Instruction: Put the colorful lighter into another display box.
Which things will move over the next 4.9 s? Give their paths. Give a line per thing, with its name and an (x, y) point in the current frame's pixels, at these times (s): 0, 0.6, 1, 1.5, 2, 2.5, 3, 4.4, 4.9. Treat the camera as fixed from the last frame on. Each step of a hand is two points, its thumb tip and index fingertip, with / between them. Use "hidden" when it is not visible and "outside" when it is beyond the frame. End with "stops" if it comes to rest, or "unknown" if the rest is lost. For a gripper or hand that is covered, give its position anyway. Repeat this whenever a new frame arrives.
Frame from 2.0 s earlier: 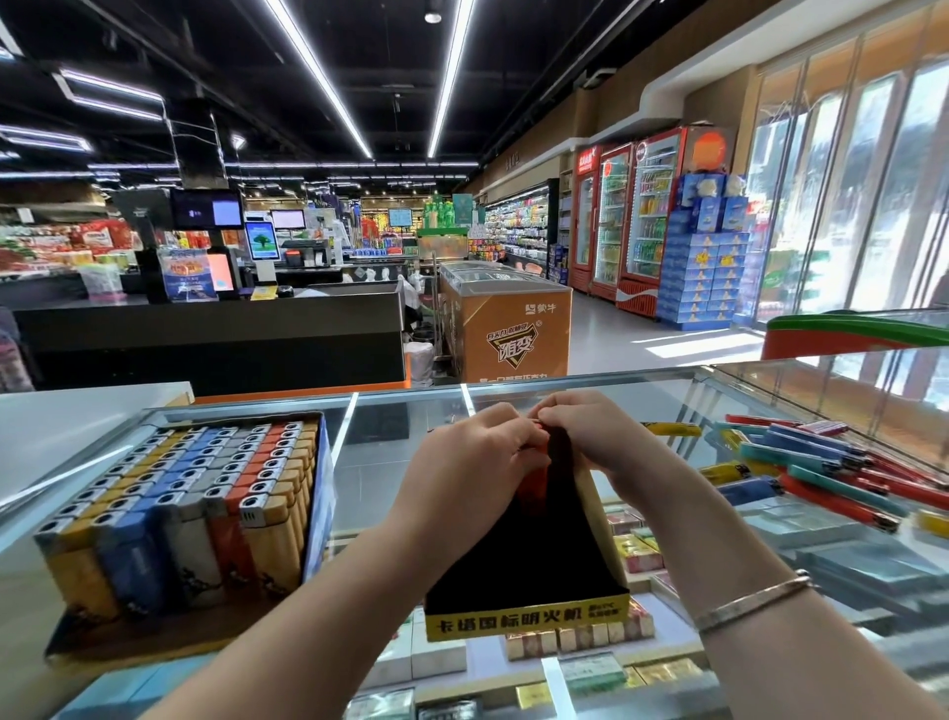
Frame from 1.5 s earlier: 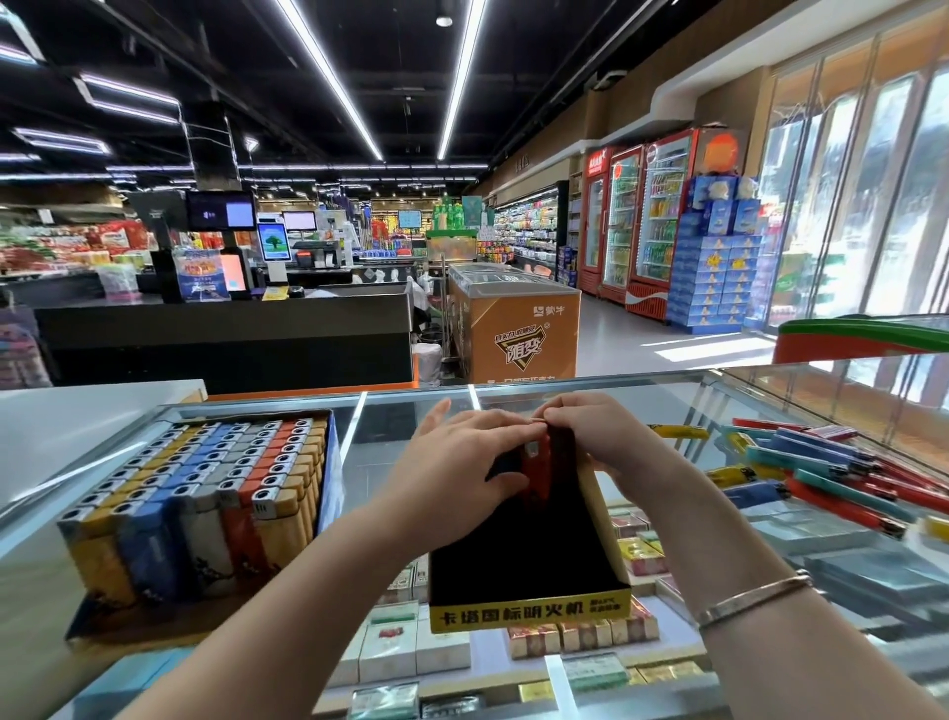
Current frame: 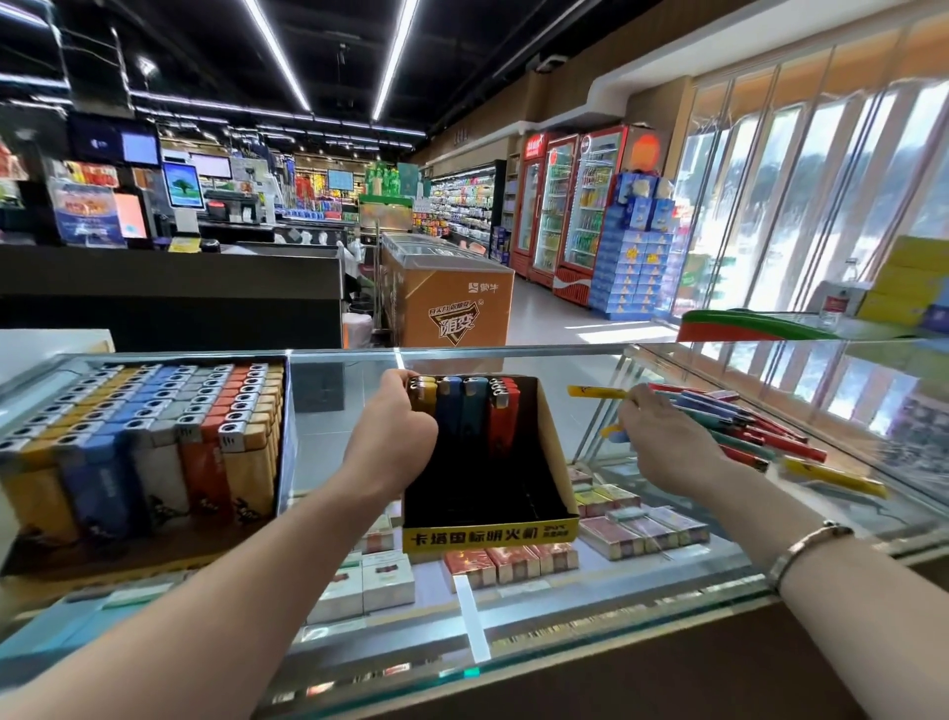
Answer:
black and yellow display box: (486, 472) (468, 470) (466, 464) (462, 464) (464, 460) (464, 460) (463, 467) (435, 463) (434, 461)
yellow lighter: (596, 392) (576, 390) (575, 380) (574, 366) (472, 354) (472, 355) (400, 394) (394, 407) (389, 405)
yellow lighter: hidden hidden hidden (580, 363) (520, 331) (512, 340) (504, 345) stops
blue lighter: (667, 428) (667, 428) (574, 376) (590, 344) (528, 311) (523, 320) (514, 338) (517, 342) (522, 337)
left hand: (416, 430)/(425, 387) (394, 424)/(406, 374) (397, 420)/(408, 371) (388, 419)/(411, 377) (477, 389)/(470, 339) (474, 360)/(477, 344) (423, 375)/(414, 357) (406, 387)/(403, 372) (399, 421)/(400, 352)
right hand: (634, 438)/(621, 426) (597, 407)/(586, 403) (592, 399)/(574, 386) (556, 355)/(560, 340) (482, 327)/(496, 337) (474, 342)/(474, 351) (478, 364)/(483, 373) (495, 381)/(489, 377) (479, 374)/(483, 376)

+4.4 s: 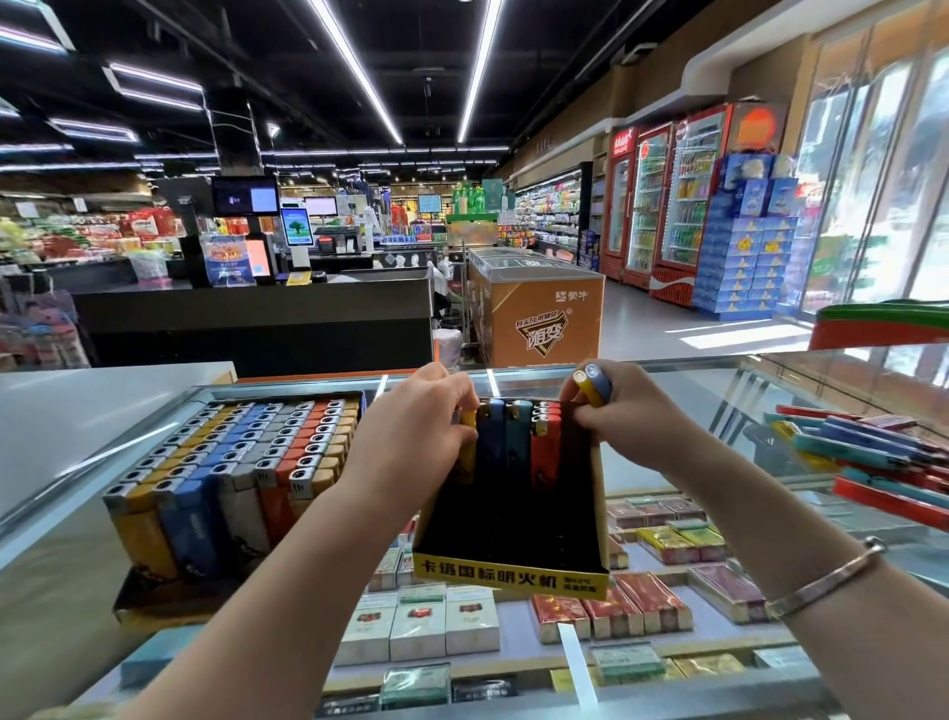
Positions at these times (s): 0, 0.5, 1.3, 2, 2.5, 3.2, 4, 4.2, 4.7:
black and yellow display box: (515, 505) (513, 503) (540, 525) (531, 512) (528, 511) (521, 507) (527, 514) (527, 514) (518, 507)
yellow lighter: (586, 387) (587, 385) (563, 407) (475, 420) (461, 461) (461, 455) (500, 456) (511, 456) (544, 457)
blue lighter: (599, 383) (601, 381) (607, 371) (595, 388) (593, 389) (594, 387) (589, 392) (569, 399) (475, 378)
left hand: (480, 421)/(477, 406) (475, 457)/(475, 382) (597, 449)/(596, 408) (478, 378)/(494, 354) (485, 429)/(498, 417) (476, 429)/(480, 418) (553, 438)/(554, 377) (590, 454)/(589, 387) (463, 358)/(482, 323)
right hand: (580, 411)/(574, 406) (562, 404)/(567, 407) (559, 343)/(580, 358) (560, 398)/(563, 413) (557, 396)/(555, 408) (558, 397)/(557, 407) (606, 313)/(553, 387) (592, 324)/(535, 388) (547, 401)/(534, 406)

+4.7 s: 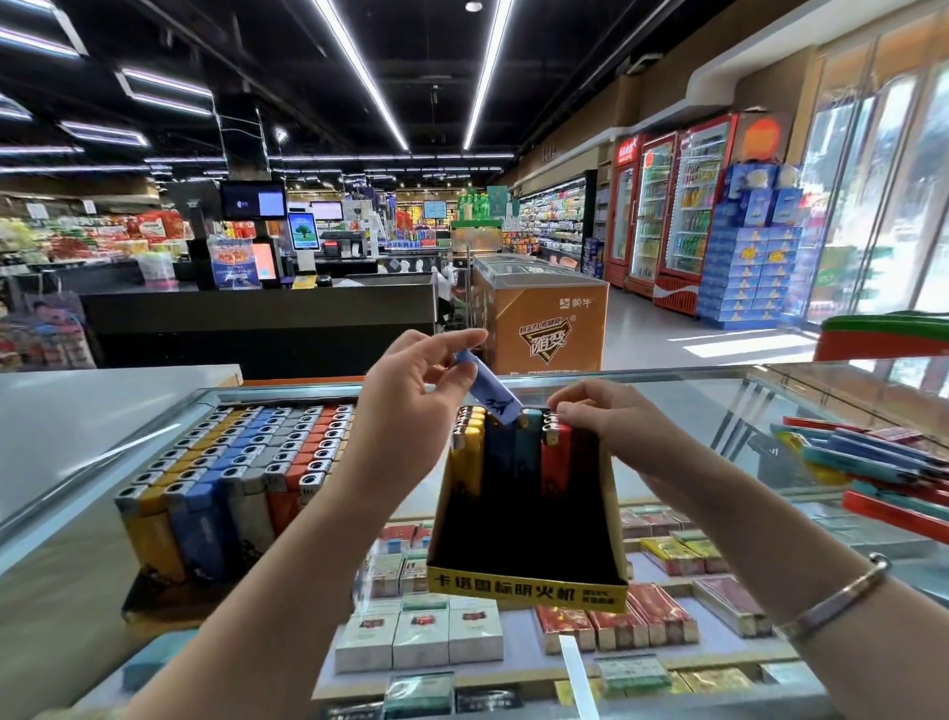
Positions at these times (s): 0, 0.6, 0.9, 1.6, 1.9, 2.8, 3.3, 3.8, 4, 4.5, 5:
black and yellow display box: (526, 515) (528, 515) (528, 514) (608, 516) (632, 518) (631, 516) (630, 514) (612, 519) (598, 519) stops
blue lighter: (488, 386) (501, 454) (581, 462) (581, 462) (581, 462) (581, 462) (581, 462) (581, 462) (581, 462) hidden hidden
yellow lighter: hidden hidden hidden hidden (817, 467) hidden hidden (701, 455) (668, 429) (648, 371) (540, 442)
teal lighter: hidden hidden hidden hidden (822, 456) hidden hidden (685, 424) (664, 404) (681, 380) (603, 421)
red lighter: hidden hidden hidden hidden hidden hidden hidden (694, 417) (680, 397) (702, 370) (615, 397)
left hand: (472, 365)/(492, 330) (506, 423)/(509, 408) (508, 448)/(522, 409) (556, 480)/(553, 427) (569, 494)/(558, 421) (567, 498)/(553, 403) (570, 500)/(571, 420) (531, 495)/(553, 408) (515, 489)/(538, 410) (580, 447)/(568, 377) (556, 432)/(558, 362)
right hand: (554, 409)/(542, 414) (562, 408)/(545, 416) (572, 407)/(548, 414) (675, 394)/(659, 395) (856, 480)/(852, 477) (839, 472)/(806, 436) (773, 418)/(793, 409) (681, 452)/(691, 440) (654, 442)/(645, 403) (634, 348)/(647, 319) (545, 392)/(554, 386)

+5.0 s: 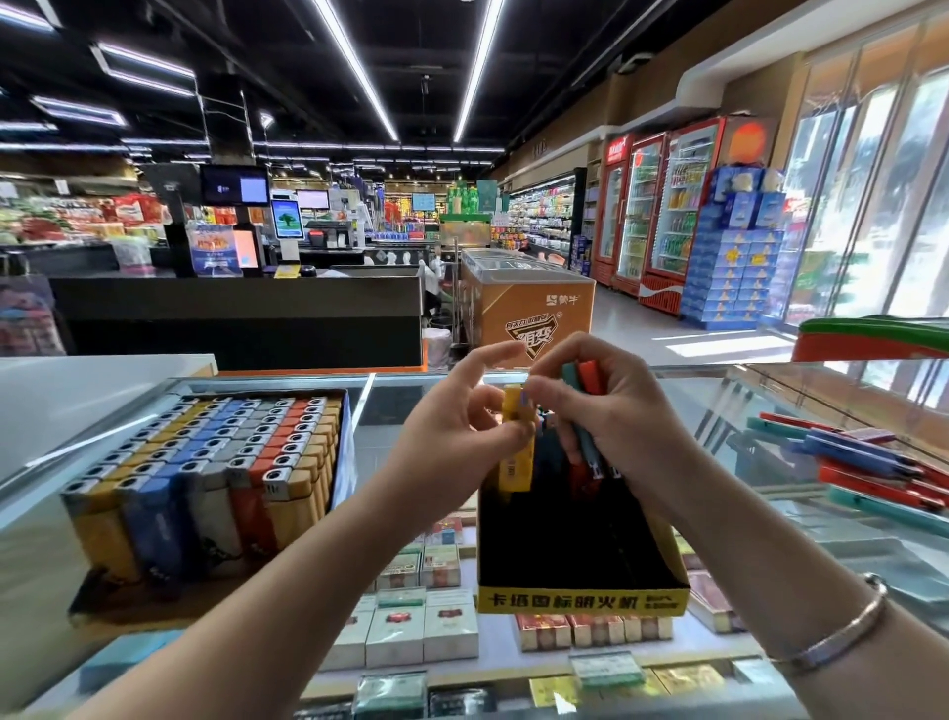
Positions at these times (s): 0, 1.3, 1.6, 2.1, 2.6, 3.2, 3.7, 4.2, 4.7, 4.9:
yellow lighter: (516, 439) (498, 479) (498, 476) (497, 475) (509, 474) stops
teal lighter: (581, 419) (624, 387) (625, 387) (656, 416) (559, 396) (556, 420) (574, 456) (578, 453) (597, 458) (597, 458)
red lighter: (595, 393) (638, 385) (639, 385) (671, 363) (627, 376) (671, 360) (641, 383) (646, 383) (655, 366) (633, 382)
left hand: (535, 428)/(538, 357) (526, 450)/(530, 416) (528, 445)/(523, 412) (523, 470)/(511, 444) (572, 443)/(573, 372) (553, 401)/(541, 395) (587, 429)/(566, 409) (561, 421)/(577, 404) (592, 435)/(588, 359) (598, 428)/(616, 371)
right hand: (524, 388)/(534, 381) (597, 386)/(597, 384) (598, 386)/(599, 387) (624, 339)/(632, 358) (580, 344)/(580, 359) (626, 341)/(621, 359) (581, 373)/(592, 393) (583, 373)/(590, 396) (638, 318)/(637, 341) (612, 335)/(621, 352)

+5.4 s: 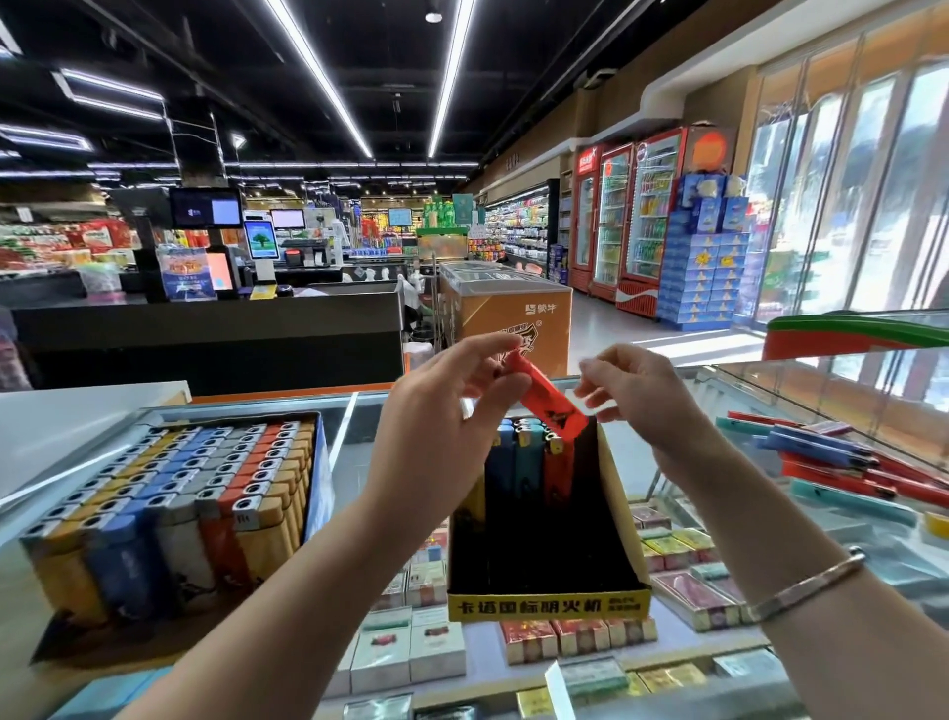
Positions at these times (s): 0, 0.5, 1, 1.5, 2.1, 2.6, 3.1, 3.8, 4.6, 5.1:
black and yellow display box: (544, 527) (546, 529) (549, 529) (554, 532) (545, 528) (556, 522) (588, 520) (626, 513) (626, 521) (629, 523)
red lighter: (544, 395) (551, 466) (557, 469) (570, 465) (682, 520) stops
red lighter: (827, 477) (827, 477) (827, 477) (827, 477) (827, 477) (827, 477) (827, 477) (827, 477) (827, 477) (793, 472)
yellow lighter: outside outside outside outside outside outside hidden hidden hidden (800, 489)
teal lighter: (851, 502) (851, 502) (851, 502) (851, 502) (851, 502) (851, 502) (851, 502) (851, 502) (851, 502) (759, 462)
left hand: (530, 379)/(529, 336) (566, 457)/(564, 439) (562, 441)/(557, 418) (573, 439)/(580, 418) (542, 470)/(568, 395) (508, 520)/(501, 428) (520, 506)/(498, 412) (558, 505)/(545, 412) (565, 518)/(553, 422) (574, 519)/(559, 429)
right hand: (579, 359)/(580, 380) (555, 402)/(553, 425) (553, 401)/(552, 429) (554, 404)/(558, 430) (555, 400)/(552, 428) (568, 391)/(571, 426) (814, 466)/(823, 467) (849, 483)/(850, 466) (879, 505)/(836, 475) (803, 492)/(772, 468)

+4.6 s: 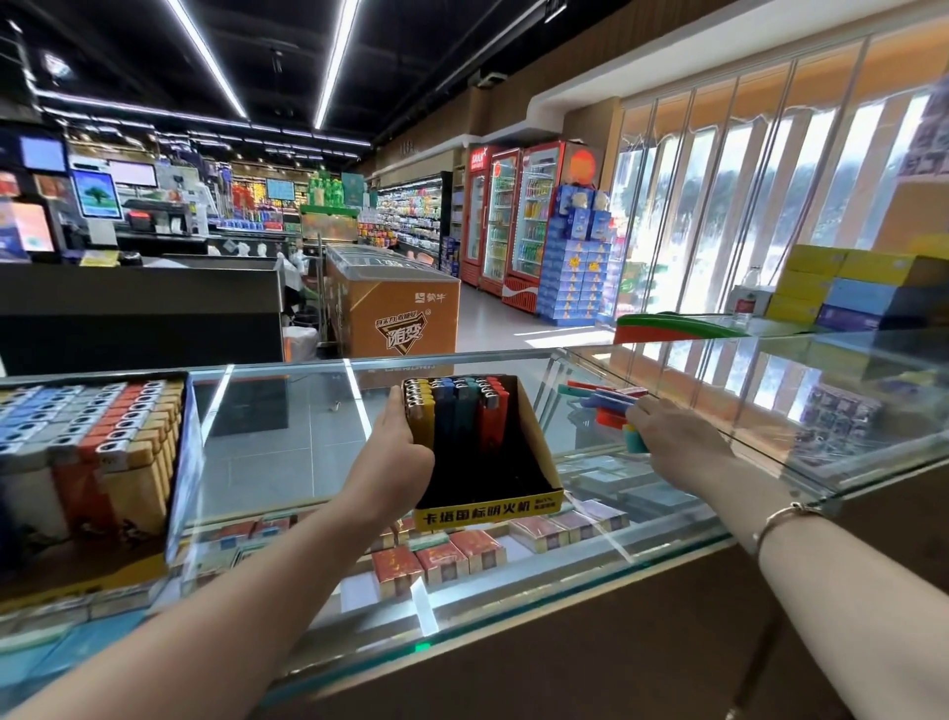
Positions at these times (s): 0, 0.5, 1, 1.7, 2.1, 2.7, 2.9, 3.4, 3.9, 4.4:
black and yellow display box: (476, 459) (478, 461) (440, 469) (418, 464) (418, 464) (424, 475) (430, 481) (439, 478) (425, 470) (425, 470)
red lighter: (611, 419) (590, 412) (515, 337) (449, 332) (405, 326) (431, 416) (441, 428) (445, 434) stops
yellow lighter: hidden (594, 425) hidden hidden (432, 337) (484, 400) (485, 400) (488, 403) (478, 355) (427, 350)
teal lighter: (633, 439) (577, 412) (535, 328) (485, 321) (469, 310) (478, 355) (477, 355) (477, 355) (518, 351) (473, 352)
left hand: (428, 462)/(422, 383) (435, 461)/(426, 388) (368, 461)/(390, 380) (434, 382)/(419, 344) (402, 358)/(392, 349) (439, 395)/(450, 369) (454, 406)/(465, 387) (453, 427)/(464, 408) (453, 417)/(457, 355) (419, 366)/(421, 349)
right hand: (651, 440)/(627, 421) (607, 435)/(588, 418) (493, 350)/(501, 346) (452, 296)/(457, 301) (445, 290)/(445, 297) (441, 359)/(451, 360) (441, 359)/(451, 359) (439, 361)/(449, 359) (482, 324)/(488, 325) (434, 335)/(444, 343)

